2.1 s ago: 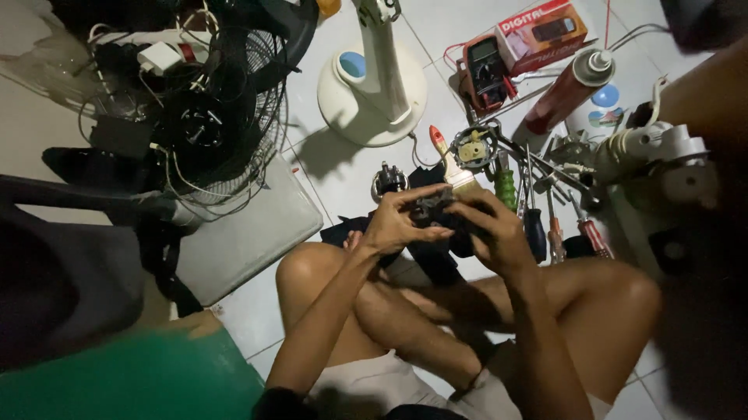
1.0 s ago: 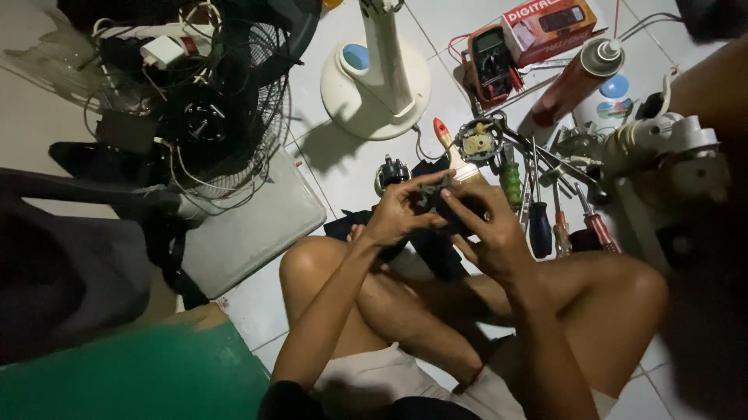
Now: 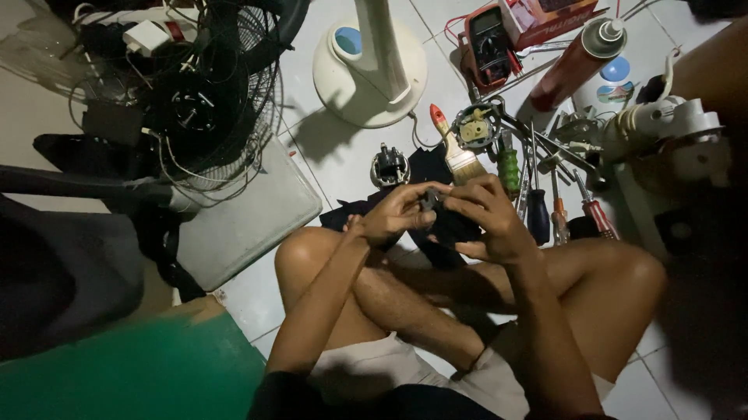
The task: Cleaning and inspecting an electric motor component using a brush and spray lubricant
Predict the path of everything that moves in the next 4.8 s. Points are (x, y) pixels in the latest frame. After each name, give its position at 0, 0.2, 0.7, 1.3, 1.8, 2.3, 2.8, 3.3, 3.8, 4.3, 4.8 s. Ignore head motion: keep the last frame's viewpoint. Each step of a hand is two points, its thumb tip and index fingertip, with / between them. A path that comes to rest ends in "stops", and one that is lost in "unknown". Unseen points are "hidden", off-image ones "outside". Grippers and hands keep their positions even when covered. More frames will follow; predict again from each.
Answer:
small gray metal motor housing: (431, 203) (437, 210) (433, 204) (433, 204) (434, 206) (435, 207) (431, 206) (435, 212) (414, 182) (419, 181) (433, 194)
black wiping cloth: (458, 226) (476, 222) (467, 216) (463, 215) (464, 212) (470, 205) (466, 202) (467, 211) (450, 174) (455, 172) (462, 193)
left hand: (437, 221)/(454, 193) (436, 224)/(458, 188) (441, 223)/(457, 183) (448, 231)/(451, 178) (456, 233)/(454, 181) (453, 229)/(437, 150) (453, 231)/(439, 145) (450, 239)/(454, 182) (447, 207)/(434, 150) (452, 207)/(440, 149) (457, 229)/(452, 163)
right hand: (451, 246)/(441, 201) (462, 231)/(470, 216) (459, 212)/(456, 195) (466, 199)/(457, 189) (458, 204)/(452, 193) (460, 182)/(462, 170) (454, 193)/(457, 176) (466, 184)/(478, 173) (570, 248)/(553, 256) (530, 245)/(528, 233) (459, 208)/(453, 171)

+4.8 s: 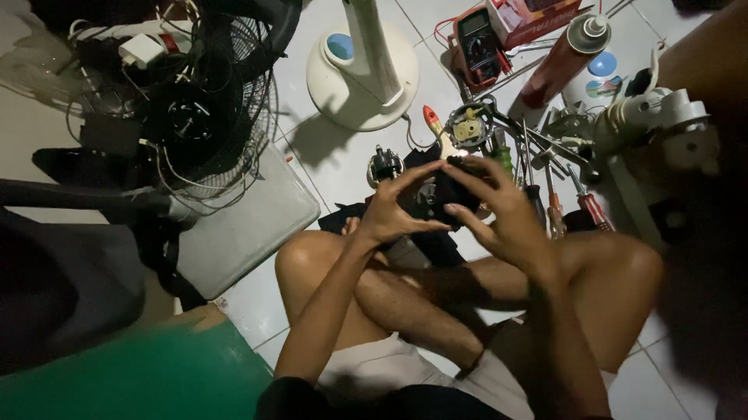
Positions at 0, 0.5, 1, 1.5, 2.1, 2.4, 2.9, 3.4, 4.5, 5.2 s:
small gray metal motor housing: (425, 195) (432, 203) (426, 193) (426, 192) (427, 193) (419, 185) (427, 190) (435, 208) (445, 189) (440, 187)
black wiping cloth: (453, 192) (465, 211) (457, 203) (469, 214) (458, 194) (447, 202) (459, 203) (472, 215) (477, 200) (475, 200)
left hand: (451, 228)/(443, 163) (449, 228)/(446, 178) (442, 213)/(433, 166) (447, 213)/(435, 164) (431, 213)/(438, 170) (432, 192)/(438, 170) (418, 193)/(443, 171) (434, 189)/(450, 191) (452, 197)/(449, 163) (458, 206)/(441, 156)
right hand: (451, 207)/(444, 171) (475, 225)/(474, 219) (435, 216)/(446, 200) (460, 219)/(471, 218) (447, 199)/(454, 180) (433, 209)/(431, 194) (447, 218)/(457, 187) (466, 199)/(463, 194) (474, 173)/(473, 179) (453, 186)/(462, 187)

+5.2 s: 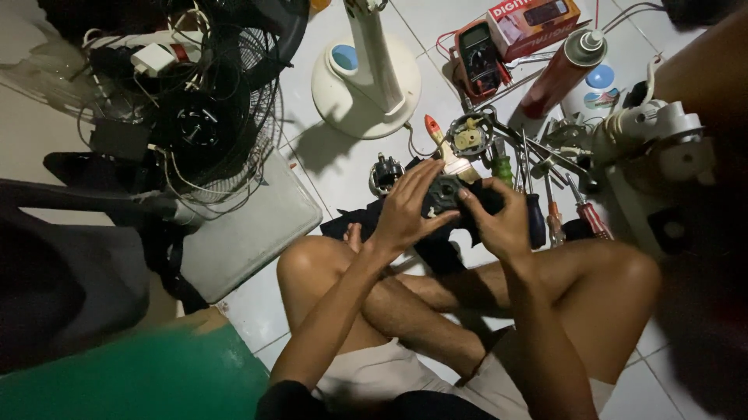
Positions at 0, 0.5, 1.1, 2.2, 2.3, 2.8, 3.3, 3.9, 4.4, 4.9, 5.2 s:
small gray metal motor housing: (442, 194) (427, 182) (429, 190) (441, 206) (445, 202) (431, 210) (429, 210) (431, 206) (432, 200) stops
black wiping cloth: (477, 207) (488, 202) (498, 201) (469, 209) (480, 209) (469, 210) (458, 205) (454, 220) (484, 223) (468, 207) (454, 213)
left hand: (460, 213)/(443, 164) (444, 202)/(421, 162) (449, 218)/(438, 166) (461, 225)/(451, 158) (459, 228)/(450, 162) (452, 233)/(451, 213) (452, 231)/(443, 200) (449, 232)/(453, 183) (455, 220)/(448, 176) (455, 221)/(447, 182) (437, 207)/(440, 172)
right hand: (455, 193)/(464, 194) (507, 176)/(510, 180) (500, 187)/(508, 183) (470, 188)/(476, 192) (484, 186)/(489, 188) (457, 202)/(446, 194) (453, 203)/(440, 193) (444, 220)/(431, 209) (508, 200)/(501, 195) (455, 192)/(456, 187) (439, 196)/(438, 190)

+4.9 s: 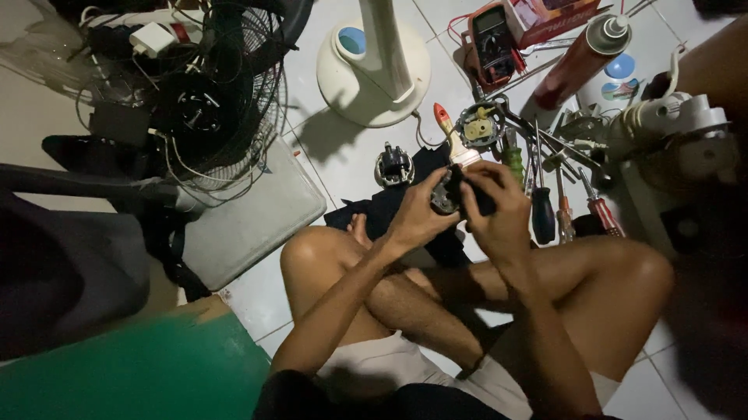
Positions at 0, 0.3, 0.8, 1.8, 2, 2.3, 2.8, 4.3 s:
small gray metal motor housing: (444, 194) (440, 190) (423, 185) (428, 199) (424, 196) (434, 176) (434, 182) (425, 165)
black wiping cloth: (476, 199) (460, 205) (435, 218) (452, 216) (476, 215) (472, 202) (452, 200) (430, 198)
left hand: (461, 213)/(454, 173) (443, 199)/(447, 163) (420, 203)/(425, 160) (444, 226)/(447, 180) (453, 226)/(459, 179) (405, 156)/(452, 153) (413, 173)/(438, 157) (415, 163)/(423, 165)
right hand: (462, 184)/(464, 178) (446, 188)/(445, 181) (423, 209)/(415, 197) (433, 212)/(426, 209) (479, 209)/(479, 205) (476, 191)/(476, 181) (464, 185)/(460, 175) (431, 196)/(416, 179)

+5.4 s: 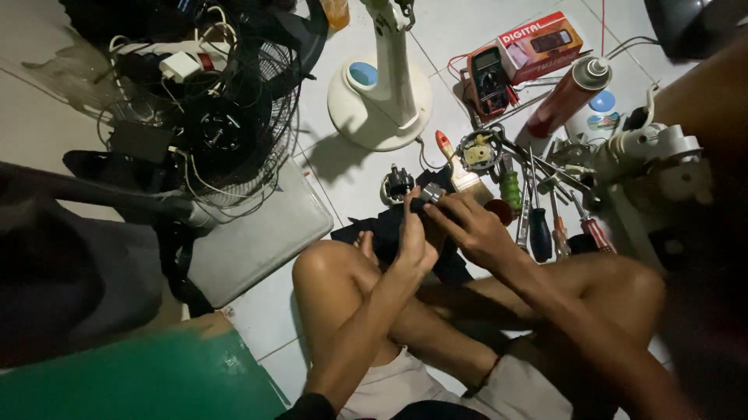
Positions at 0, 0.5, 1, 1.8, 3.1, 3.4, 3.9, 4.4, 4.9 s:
small gray metal motor housing: (430, 195) (431, 192) (426, 199) (425, 196) (423, 197) (416, 205) (412, 206) (427, 204) (421, 215)
black wiping cloth: (442, 222) (444, 219) (445, 206) (436, 227) (438, 212) (435, 216) (445, 195) (475, 217) (442, 221)
left hand: (411, 185)/(433, 189) (421, 197)/(422, 190) (439, 204)/(429, 178) (410, 186)/(429, 163) (400, 183)/(409, 186) (387, 185)/(411, 183) (384, 183)/(422, 179) (407, 196)/(426, 189) (414, 203)/(419, 200)
right hand: (443, 214)/(425, 206) (434, 212)/(434, 199) (450, 199)/(441, 186) (437, 213)/(435, 208) (448, 213)/(449, 197) (426, 224)/(434, 189) (467, 207)/(466, 195) (457, 206)/(467, 197) (448, 222)/(438, 201)

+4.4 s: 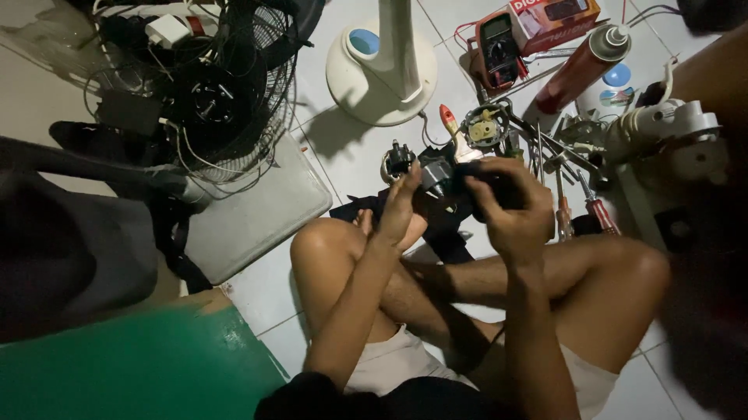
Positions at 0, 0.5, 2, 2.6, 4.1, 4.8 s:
small gray metal motor housing: (435, 177) (429, 188) (562, 148) (454, 155) (475, 175) (456, 178)
black wiping cloth: (486, 190) (451, 195) (537, 211) (479, 172) (517, 197) (500, 206)
left hand: (414, 168)/(434, 161) (421, 176)/(427, 173) (567, 116)/(564, 130) (460, 149)/(454, 151) (494, 198)/(479, 152) (465, 201)/(453, 154)
right hand: (468, 178)/(479, 169) (457, 196)/(447, 173) (572, 198)/(571, 181) (479, 163)/(476, 151) (503, 185)/(514, 178) (480, 190)/(491, 187)

